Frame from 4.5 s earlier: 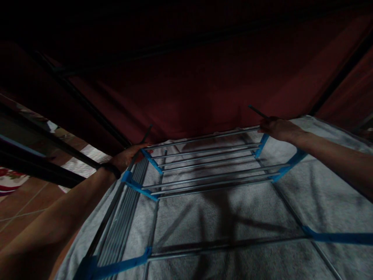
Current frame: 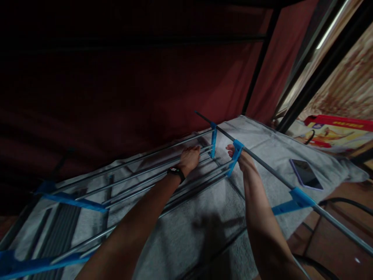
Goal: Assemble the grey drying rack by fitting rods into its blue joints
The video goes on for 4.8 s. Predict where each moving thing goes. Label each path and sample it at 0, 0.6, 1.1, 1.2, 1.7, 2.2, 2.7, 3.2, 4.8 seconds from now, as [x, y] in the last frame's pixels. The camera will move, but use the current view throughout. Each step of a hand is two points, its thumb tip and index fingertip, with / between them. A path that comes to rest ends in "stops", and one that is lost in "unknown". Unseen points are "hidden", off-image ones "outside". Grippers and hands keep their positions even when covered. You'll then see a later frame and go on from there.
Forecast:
grey drying rack with blue joints: [172, 201] [176, 195] [176, 196] [176, 196] [177, 197] [176, 200] [174, 203] [165, 217] [179, 200]
left hand: [199, 156]/[201, 151] [202, 150]/[206, 148] [202, 148]/[206, 146] [202, 149]/[206, 146] [203, 148]/[206, 147] [200, 155]/[201, 145] [188, 168]/[189, 161] [149, 204]/[154, 193] [6, 141]/[41, 140]
right hand: [230, 145]/[227, 146] [212, 143]/[210, 141] [210, 142]/[211, 142] [211, 142]/[211, 143] [212, 143]/[211, 142] [223, 143]/[223, 142] [237, 172]/[242, 168] [210, 201]/[204, 198] [144, 194]/[137, 189]

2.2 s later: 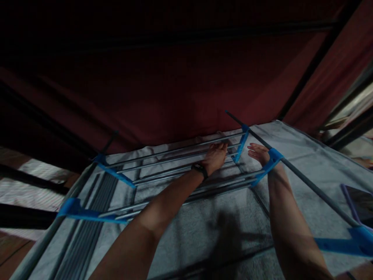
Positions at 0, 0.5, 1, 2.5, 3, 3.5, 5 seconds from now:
grey drying rack with blue joints: [194, 194] [193, 197] [187, 207] [196, 195] [193, 199] [188, 202] [184, 201]
left hand: [224, 156]/[227, 146] [212, 166]/[212, 160] [174, 191]/[179, 182] [90, 118]/[111, 120] [87, 171]/[88, 170] unknown
right hand: [252, 148]/[251, 146] [265, 183]/[271, 179] [231, 205]/[226, 201] [165, 181]/[160, 175] [161, 183]/[156, 181] [151, 180]/[152, 180] [148, 180]/[151, 178]

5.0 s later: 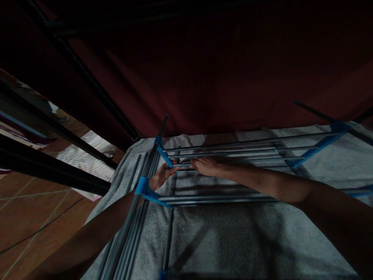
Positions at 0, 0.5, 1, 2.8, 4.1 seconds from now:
grey drying rack with blue joints: [234, 198] [234, 198] [234, 198] [244, 202] [246, 200]
left hand: [181, 168]/[177, 167] [181, 168]/[177, 166] [182, 167]/[177, 167] [154, 139]/[161, 144] [168, 132]/[170, 140]
right hand: [191, 167]/[192, 166] [190, 167]/[193, 168] [190, 167]/[193, 169] [220, 145]/[213, 138] [202, 146]/[204, 144]

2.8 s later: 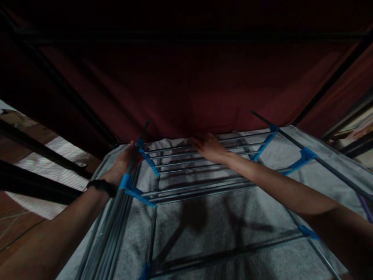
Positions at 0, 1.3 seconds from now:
left hand: [136, 143]/[143, 148] [149, 136]/[152, 144]
right hand: [194, 145]/[189, 140] [180, 148]/[183, 145]

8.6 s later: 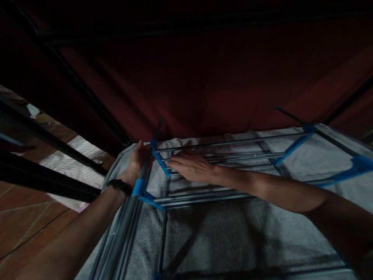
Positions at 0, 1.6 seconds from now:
right hand: [176, 168]/[169, 168] [175, 153]/[168, 149]

